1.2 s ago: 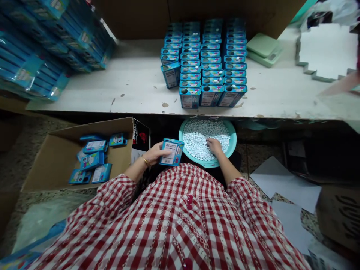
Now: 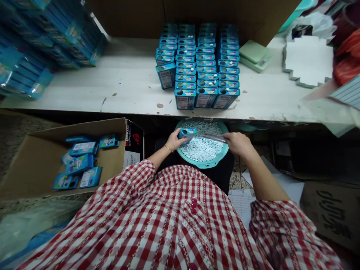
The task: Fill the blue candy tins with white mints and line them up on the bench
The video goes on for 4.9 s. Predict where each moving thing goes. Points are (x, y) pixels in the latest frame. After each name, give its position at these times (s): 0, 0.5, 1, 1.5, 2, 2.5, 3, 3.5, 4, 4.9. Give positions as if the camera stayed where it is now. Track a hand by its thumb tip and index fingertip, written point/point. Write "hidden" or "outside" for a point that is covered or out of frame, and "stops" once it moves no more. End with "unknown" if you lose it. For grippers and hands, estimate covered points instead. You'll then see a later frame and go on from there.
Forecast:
narrow metal scoop: (214, 137) (203, 141) (207, 136) (203, 135) (203, 145) (206, 137) (204, 136) (214, 148) (204, 142) (206, 135)
right hand: (225, 140)/(221, 141) (203, 144)/(200, 144) (214, 140)/(210, 141) (212, 135)/(208, 136) (205, 146)/(202, 145) (214, 143)/(208, 143) (211, 137)/(205, 136) (219, 149)/(215, 146) (209, 143)/(205, 144) (218, 137)/(213, 137)

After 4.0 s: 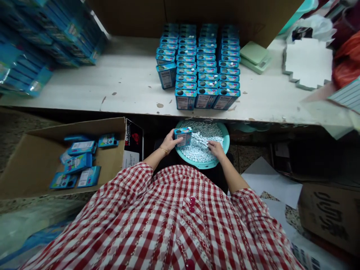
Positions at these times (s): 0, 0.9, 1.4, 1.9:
blue candy tin: (183, 137) (183, 137) (160, 93) (166, 81)
narrow metal scoop: (203, 143) (205, 136) (217, 145) (211, 143)
left hand: (183, 139)/(181, 133) (182, 142)/(183, 134) (163, 95)/(158, 89) (122, 99)/(110, 90)
right hand: (209, 144)/(205, 145) (217, 138)/(213, 138) (221, 151)/(219, 150) (214, 149)/(215, 148)

